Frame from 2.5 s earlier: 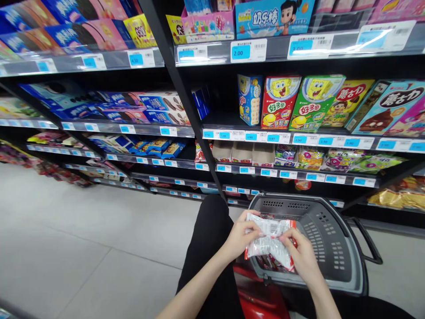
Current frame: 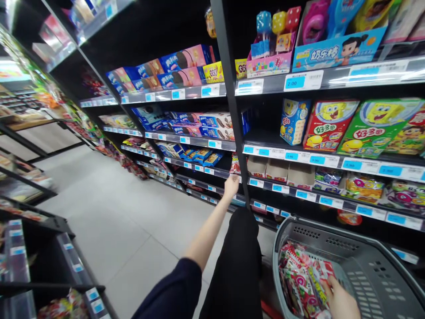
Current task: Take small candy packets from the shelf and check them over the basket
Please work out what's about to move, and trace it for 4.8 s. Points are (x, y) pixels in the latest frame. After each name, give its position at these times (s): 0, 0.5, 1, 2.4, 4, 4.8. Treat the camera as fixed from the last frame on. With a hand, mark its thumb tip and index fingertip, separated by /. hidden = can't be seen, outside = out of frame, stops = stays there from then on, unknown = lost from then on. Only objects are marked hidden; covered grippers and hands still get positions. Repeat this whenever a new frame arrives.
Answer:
red and white cola candy packet: (321, 282) (321, 281) (327, 273) hidden hidden hidden
red and white cola candy packet: (235, 165) (235, 161) hidden (335, 296) (335, 289) (334, 279)
left hand: (240, 181)/(241, 181) (238, 166)/(234, 165) unknown
right hand: (322, 281)/(324, 288) (323, 296)/(324, 301) unknown

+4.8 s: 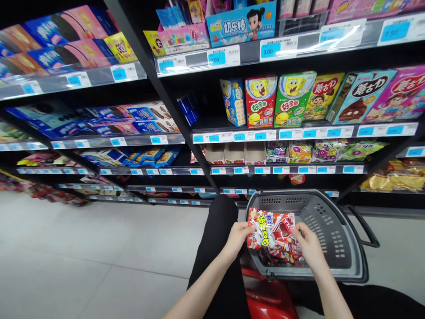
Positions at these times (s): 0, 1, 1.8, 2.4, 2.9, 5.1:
red and white cola candy packet: (272, 231) (274, 231) (252, 214) (277, 233) (274, 232) (251, 216)
red and white cola candy packet: hidden hidden hidden (190, 158) (190, 158) (181, 151)
left hand: (258, 227)/(259, 233) (249, 223)/(258, 221) (254, 229)/(252, 211) (260, 236)/(255, 211) (259, 233)/(258, 222) (194, 154)/(190, 156)
right hand: (291, 227)/(296, 237) (298, 227)/(292, 227) (266, 235)/(263, 231) (292, 231)/(291, 218) (287, 235)/(286, 224) unknown

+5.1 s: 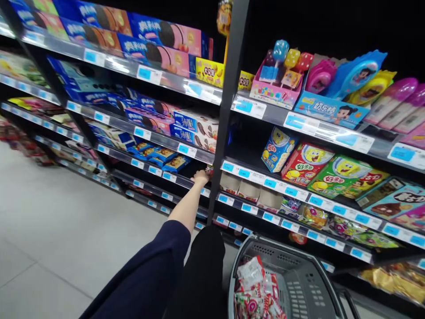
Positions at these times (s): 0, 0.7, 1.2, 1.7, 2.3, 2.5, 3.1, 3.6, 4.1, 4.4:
red and white cola candy packet: (209, 172) (262, 295) outside outside (296, 313) outside outside outside outside outside
left hand: (212, 174)/(207, 173) (233, 294)/(245, 302) (276, 318)/(274, 280) outside (270, 291)/(276, 284) outside/(272, 268) (277, 313)/(276, 297) (273, 300)/(270, 296) (272, 318)/(281, 300) (274, 306)/(261, 318)

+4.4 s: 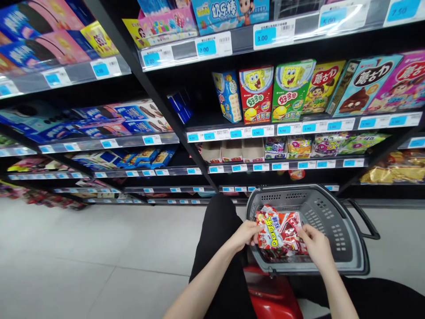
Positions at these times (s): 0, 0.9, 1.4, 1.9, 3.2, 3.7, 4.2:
red and white cola candy packet: (279, 230) (279, 231) (274, 226) (260, 215) (273, 227) (273, 229) (274, 231)
left hand: (265, 226)/(258, 237) (264, 222)/(265, 233) (262, 224)/(257, 205) (266, 234)/(268, 218) (263, 227)/(262, 225) (263, 225)/(261, 227) (262, 222)/(258, 223)
right hand: (297, 228)/(304, 242) (301, 226)/(298, 231) (292, 230)/(295, 220) (278, 232)/(279, 230) (288, 231)/(286, 226) (289, 230)/(287, 228) (288, 227)/(290, 229)

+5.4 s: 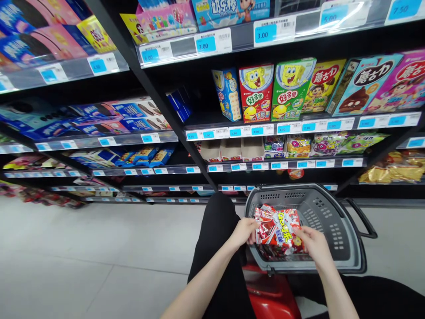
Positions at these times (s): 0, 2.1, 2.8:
red and white cola candy packet: (278, 227) (253, 205) hidden

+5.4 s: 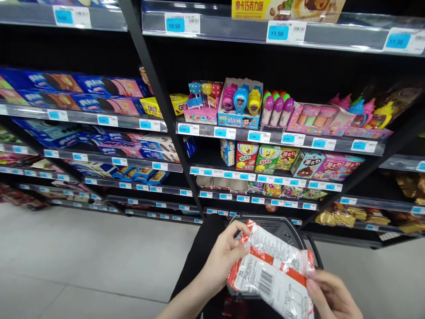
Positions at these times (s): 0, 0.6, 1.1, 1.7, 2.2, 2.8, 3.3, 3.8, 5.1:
red and white cola candy packet: (272, 270) (278, 265) (269, 241) (269, 259) (272, 255) (271, 258) (269, 255) (258, 256) hidden
left hand: (254, 245)/(252, 243) (256, 244)/(255, 257) (266, 269)/(266, 235) (254, 264)/(261, 234) (255, 255)/(258, 245) (254, 245)/(255, 256) (243, 243)/(250, 243) (241, 244)/(236, 258) unknown

